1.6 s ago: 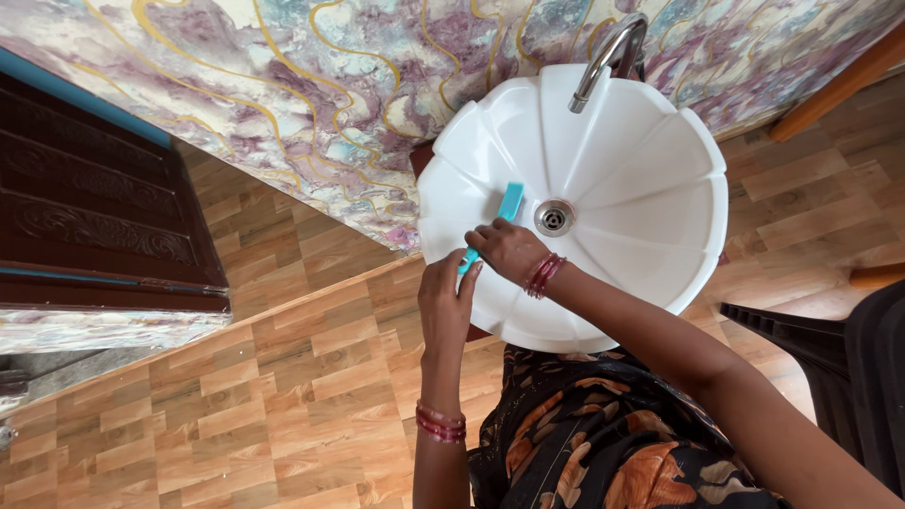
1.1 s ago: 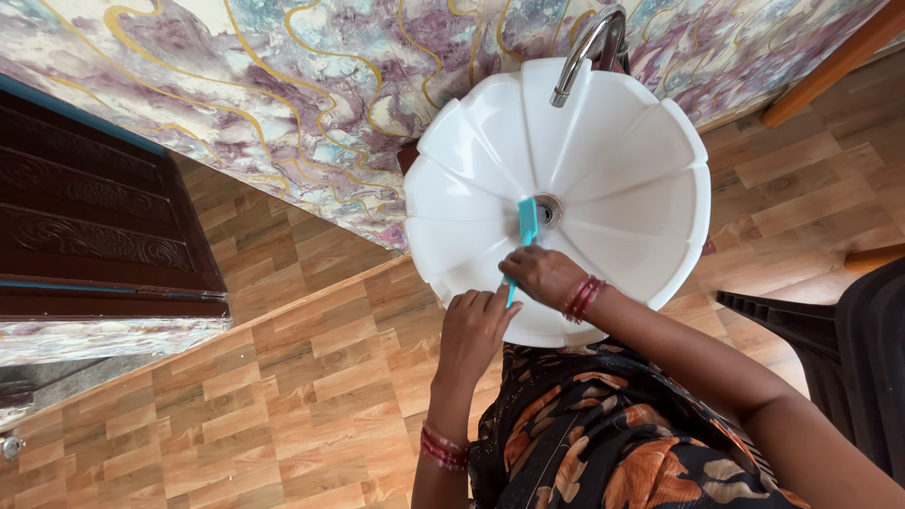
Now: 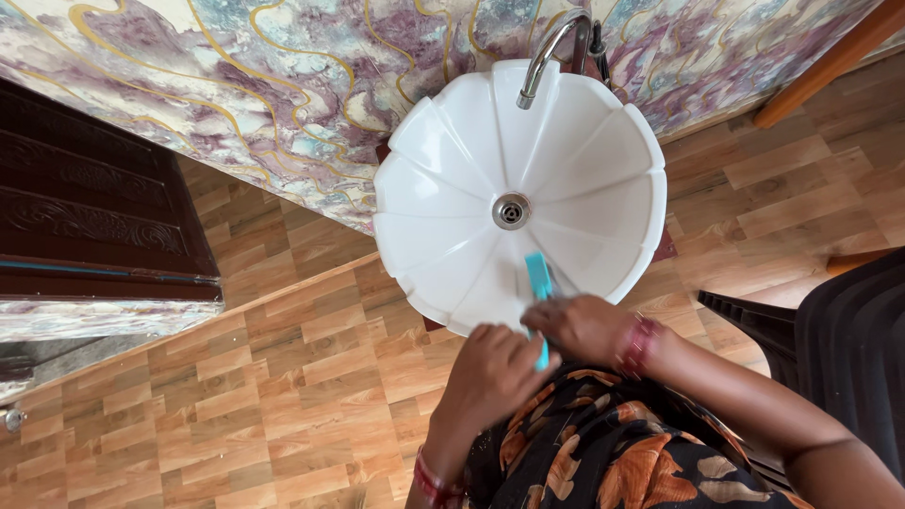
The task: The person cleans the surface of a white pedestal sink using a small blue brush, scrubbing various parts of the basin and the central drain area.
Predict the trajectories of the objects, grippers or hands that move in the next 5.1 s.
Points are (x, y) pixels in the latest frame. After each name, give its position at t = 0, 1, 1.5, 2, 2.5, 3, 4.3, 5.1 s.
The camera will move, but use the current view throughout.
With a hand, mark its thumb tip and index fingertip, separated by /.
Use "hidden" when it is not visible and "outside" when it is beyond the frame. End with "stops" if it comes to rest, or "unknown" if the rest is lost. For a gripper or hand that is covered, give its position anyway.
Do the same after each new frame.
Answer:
small blue scrub brush: (542, 304) (596, 258) (603, 226) (606, 205) (599, 197) (598, 188) (689, 152) (601, 199)
left hand: (558, 367)/(540, 353) (647, 314)/(635, 302) (667, 280)/(644, 268) (665, 251)/(648, 237) (648, 256)/(638, 240) (652, 233)/(642, 226) (746, 227)/(747, 205) (671, 214)/(660, 211)
right hand: (553, 344)/(529, 321) (628, 291)/(596, 282) (627, 253)/(604, 250) (633, 227)/(606, 218) (619, 219)/(604, 216) (617, 208)/(606, 207) (698, 186)/(684, 184) (630, 213)/(612, 214)

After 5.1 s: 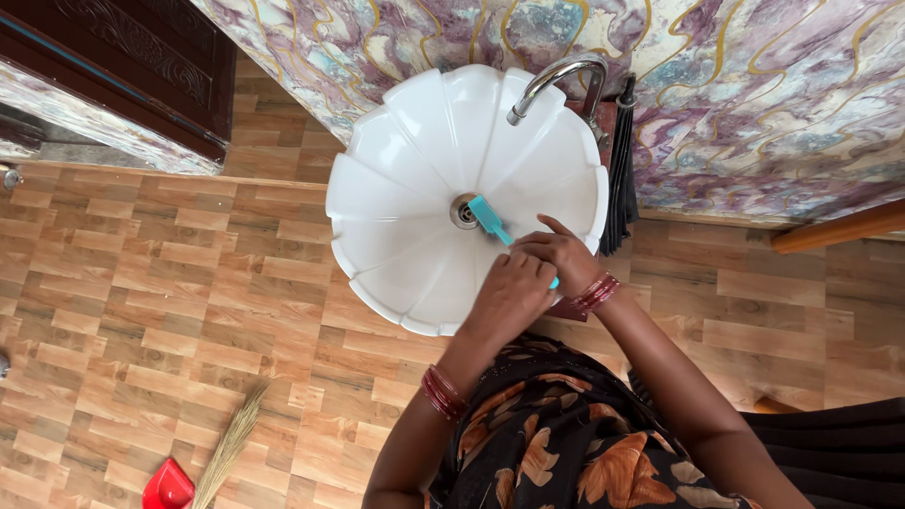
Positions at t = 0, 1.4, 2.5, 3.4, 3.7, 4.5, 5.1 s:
small blue scrub brush: (511, 242) (483, 280) (433, 264) (378, 310) (416, 238) (335, 237) (338, 255)
left hand: (556, 285)/(548, 278) (485, 332)/(482, 324) (420, 317)/(425, 311) (342, 319)/(349, 308) (364, 291)/(376, 284) (285, 291)/(295, 274) (288, 268)/(295, 256)
right hand: (535, 268)/(519, 260) (490, 304)/(486, 303) (437, 299)/(433, 290) (388, 309)/(389, 294) (401, 270)/(401, 260) (332, 273)/(328, 259) (325, 263)/(327, 243)

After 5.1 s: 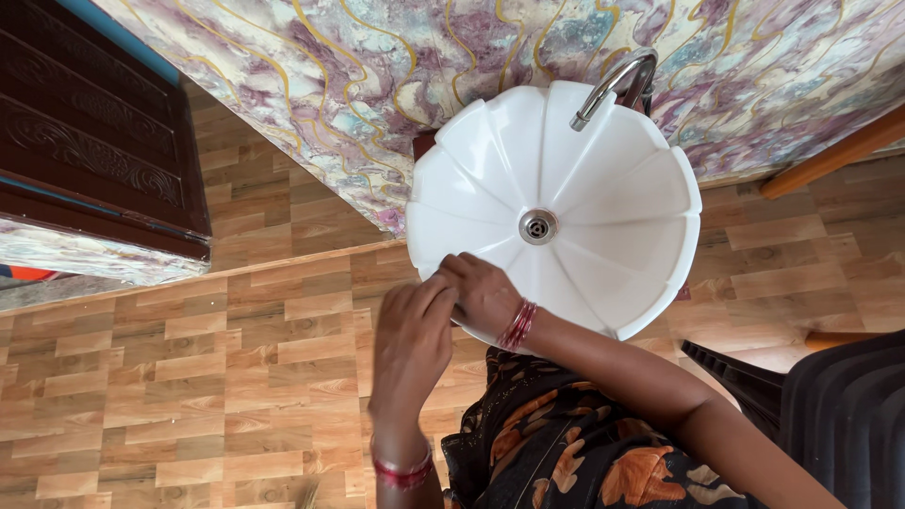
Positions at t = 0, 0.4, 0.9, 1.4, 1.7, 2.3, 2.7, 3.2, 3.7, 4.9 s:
small blue scrub brush: (476, 287) (480, 299) (516, 306) (569, 296) (604, 320) (610, 262) (664, 279) (685, 242) (667, 196) (587, 199)
left hand: (443, 312)/(449, 297) (478, 329)/(483, 317) (537, 357)/(528, 349) (593, 363)/(589, 357) (636, 384)/(626, 376) (649, 328)/(640, 321) (712, 343)/(700, 337) (723, 313)/(716, 303) (685, 278)/(681, 267) (620, 258)/(624, 249)
right hand: (447, 303)/(447, 282) (476, 322)/(476, 305) (525, 343)/(516, 321) (577, 334)/(559, 318) (621, 346)/(593, 338) (620, 299)/(595, 288) (673, 308)/(648, 296) (691, 272)/(668, 264) (665, 238)/(651, 223) (591, 232)/(575, 222)

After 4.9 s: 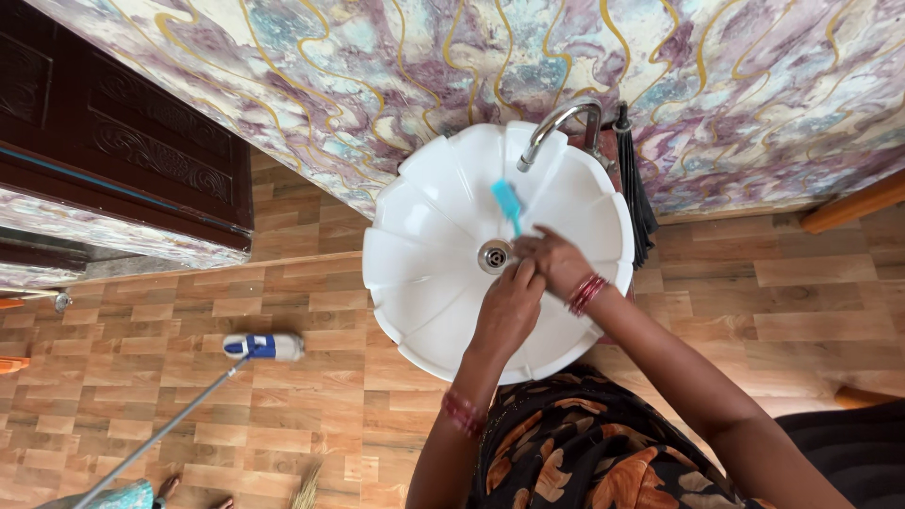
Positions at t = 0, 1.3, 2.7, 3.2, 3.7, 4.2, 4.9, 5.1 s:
small blue scrub brush: (518, 232) (424, 219) (445, 285) (444, 304) (455, 314) (473, 332) (500, 351) (502, 301)
left hand: (534, 296)/(536, 287) (440, 283)/(441, 263) (421, 341)/(419, 329) (428, 362)/(431, 351) (457, 376)/(452, 375) (473, 387)/(467, 376) (510, 405)/(502, 406) (522, 369)/(511, 364)
right hand: (529, 264)/(514, 252) (440, 255)/(429, 243) (429, 313)/(426, 307) (433, 336)/(431, 330) (454, 347)/(454, 344) (470, 359)/(466, 348) (502, 369)/(498, 369) (503, 329)/(495, 327)

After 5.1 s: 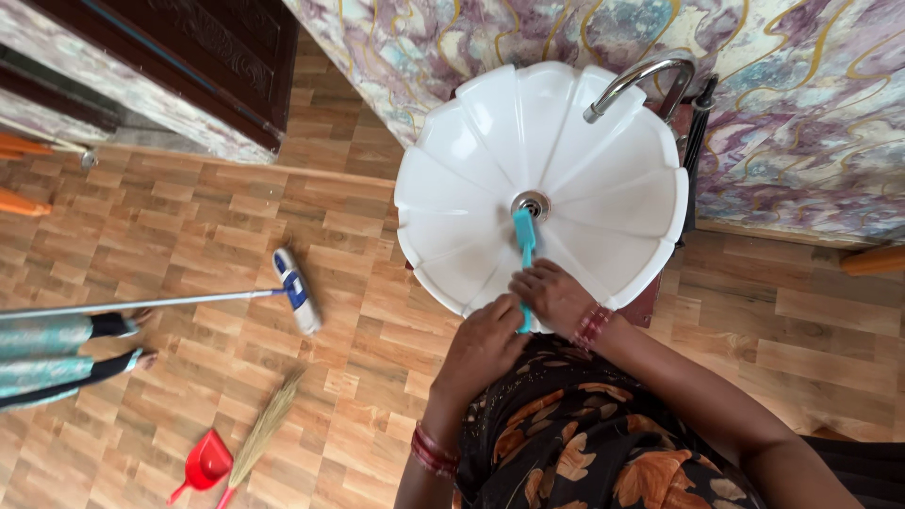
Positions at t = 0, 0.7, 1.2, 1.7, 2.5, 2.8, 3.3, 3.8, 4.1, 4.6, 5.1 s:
small blue scrub brush: (527, 264) (597, 321) (628, 291) (638, 231) (591, 233) (600, 185) (553, 148) (520, 127) (509, 184) (498, 198) (472, 222)
left hand: (532, 335)/(523, 328) (615, 406)/(599, 387) (653, 374)/(642, 354) (639, 319)/(637, 302) (617, 299)/(617, 285) (595, 268)/(606, 250) (538, 235)/(553, 210) (506, 224)/(520, 191) (493, 250)/(501, 224) (452, 259)/(459, 246) (424, 278)/(430, 266)
right hand: (518, 293)/(511, 290) (611, 360)/(592, 344) (647, 334)/(619, 312) (639, 270)/(618, 258) (607, 267)/(590, 250) (594, 236)/(580, 217) (547, 205)/(539, 187) (519, 189)/(509, 168) (501, 224)/(494, 210) (472, 235)/(471, 227) (442, 252)/(445, 247)

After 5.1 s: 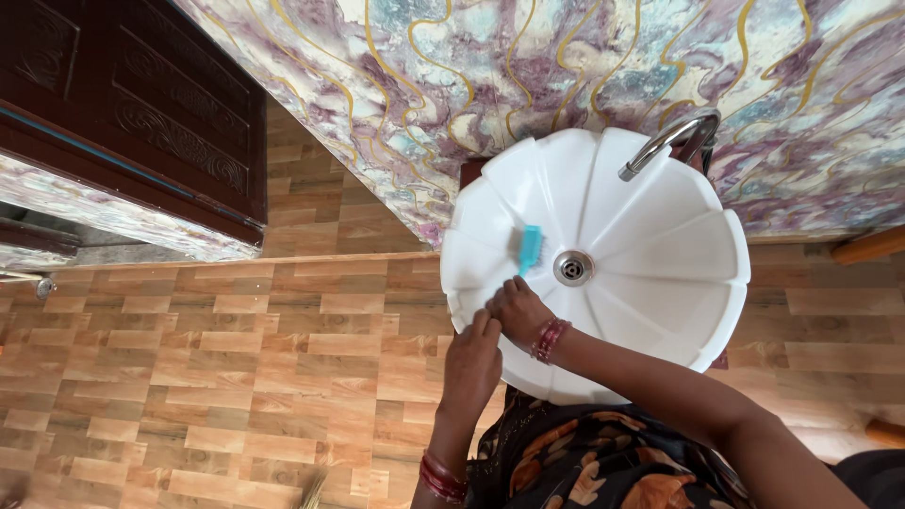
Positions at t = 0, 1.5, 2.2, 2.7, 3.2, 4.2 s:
small blue scrub brush: (520, 276) (553, 315) (589, 351) (626, 353) (651, 344) (693, 259)
left hand: (488, 343)/(492, 329) (557, 387)/(558, 379) (623, 426)/(621, 409) (664, 427)/(653, 419) (677, 419)/(669, 404) (697, 343)/(693, 336)
right hand: (493, 310)/(494, 305) (535, 359)/(534, 348) (591, 383)/(581, 369) (624, 386)/(617, 376) (648, 372)/(626, 357) (675, 302)/(666, 294)

